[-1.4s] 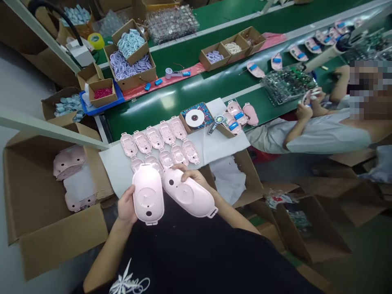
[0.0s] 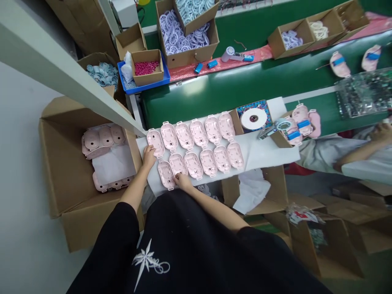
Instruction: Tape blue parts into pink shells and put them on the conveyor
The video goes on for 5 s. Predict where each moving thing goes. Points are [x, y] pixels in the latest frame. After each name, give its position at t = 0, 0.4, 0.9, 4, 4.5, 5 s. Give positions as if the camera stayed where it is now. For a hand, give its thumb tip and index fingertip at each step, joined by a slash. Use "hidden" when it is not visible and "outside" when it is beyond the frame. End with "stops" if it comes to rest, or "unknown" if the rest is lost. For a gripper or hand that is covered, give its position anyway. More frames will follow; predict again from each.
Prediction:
pink plastic shell: hidden hidden hidden [108, 155] [186, 195] [279, 195]
pink plastic shell: hidden hidden hidden [89, 146] [154, 234] [230, 223]
left hand: [154, 156]/[158, 150] [155, 157]/[157, 150] [152, 152]/[153, 149] [93, 150]/[98, 152] [154, 192]/[158, 199] [211, 197]/[212, 196]

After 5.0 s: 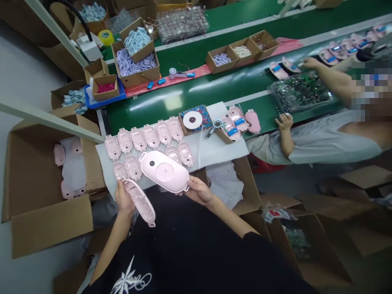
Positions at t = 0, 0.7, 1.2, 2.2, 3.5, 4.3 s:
pink plastic shell: [165, 171] [183, 174] [179, 178] [169, 169] [101, 157] [103, 156]
pink plastic shell: [140, 202] [165, 203] [180, 224] hidden [108, 178] [102, 179]
left hand: [119, 178]/[129, 181] [154, 176]/[168, 180] [191, 217]/[193, 189] unknown
right hand: [188, 182]/[180, 184] [206, 188]/[195, 185] [207, 193]/[194, 188] [185, 176]/[178, 171] [103, 167]/[102, 164] [114, 157]/[116, 156]

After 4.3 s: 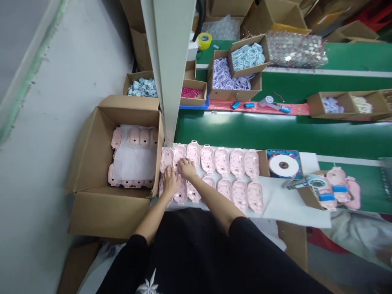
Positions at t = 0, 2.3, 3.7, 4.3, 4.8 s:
pink plastic shell: [165, 187] [170, 195] stops
white tape roll: [284, 166] [257, 188] [257, 220] [267, 224] [280, 230]
blue battery with wires: hidden hidden [323, 202] [323, 258] outside
left hand: [177, 176]/[172, 167] [278, 202]/[269, 190] [275, 246]/[276, 231] [282, 248]/[287, 236] [297, 257]/[302, 244]
right hand: [179, 166]/[178, 163] [296, 206]/[288, 203] [322, 196]/[311, 197] [318, 249]/[290, 232] outside/[346, 248]

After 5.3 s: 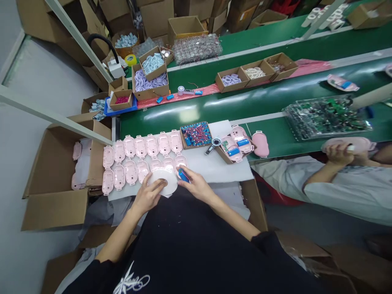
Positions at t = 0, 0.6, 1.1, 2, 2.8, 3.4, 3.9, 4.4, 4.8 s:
white tape roll: [163, 182] [164, 179] [144, 178] [140, 182] [141, 178] [136, 177] [132, 175] [147, 170] [152, 171]
blue battery with wires: [183, 175] [178, 169] [179, 163] stops
left hand: [157, 191]/[167, 183] [161, 188]/[168, 180] [151, 189]/[148, 179] [147, 191]/[145, 183] [148, 187]/[145, 179] unknown
right hand: [178, 183]/[177, 165] [176, 171]/[177, 161] [184, 164]/[179, 162] [179, 168]/[178, 162] [177, 165]/[179, 161] [169, 171]/[171, 171] [194, 142]/[193, 144] [181, 173]/[184, 176] [184, 178]/[186, 179]

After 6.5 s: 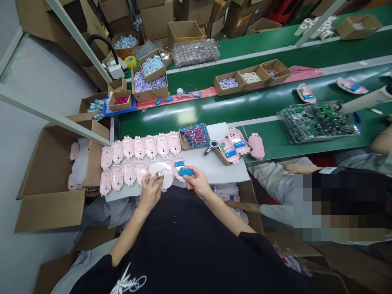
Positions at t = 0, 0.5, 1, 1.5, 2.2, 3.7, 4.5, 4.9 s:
white tape roll: [160, 176] [163, 179] [164, 180] [156, 173] [128, 189] [132, 166] [133, 172] [138, 171]
blue battery with wires: [186, 172] [184, 175] [179, 177] [174, 168] [166, 167] stops
left hand: [156, 188]/[164, 178] [158, 190]/[167, 181] [158, 192]/[168, 182] [156, 187]/[160, 176] [135, 197]/[133, 189] [138, 176]/[134, 168] [140, 183]/[135, 174] [146, 181]/[142, 172]
right hand: [183, 175]/[184, 169] [180, 179]/[180, 170] [176, 183]/[174, 177] [177, 165]/[176, 164] [168, 169]/[166, 168] [163, 186]/[163, 187] [195, 140]/[195, 141] [191, 144]/[192, 143]

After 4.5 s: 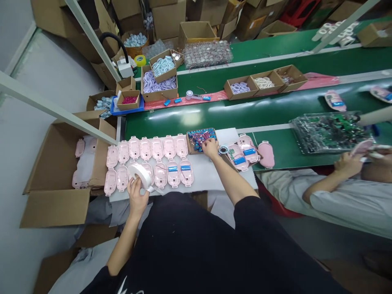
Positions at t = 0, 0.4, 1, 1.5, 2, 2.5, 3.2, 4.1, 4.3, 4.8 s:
white tape roll: [140, 176] [146, 174] [153, 174] [167, 180] [168, 181] [162, 185] [116, 184] stops
blue battery with wires: hidden hidden [204, 177] [199, 186] [184, 181] [177, 168] [159, 171] stops
left hand: [147, 187]/[142, 178] [153, 185]/[149, 176] [158, 185]/[155, 176] [162, 191]/[170, 183] [161, 193]/[170, 183] [165, 199]/[168, 187] [125, 191]/[120, 184] stops
right hand: [203, 144]/[203, 146] [199, 148]/[199, 147] [199, 166]/[199, 171] [192, 186]/[192, 171] [179, 184]/[177, 165] [177, 167]/[180, 158] [159, 176]/[158, 170] stops

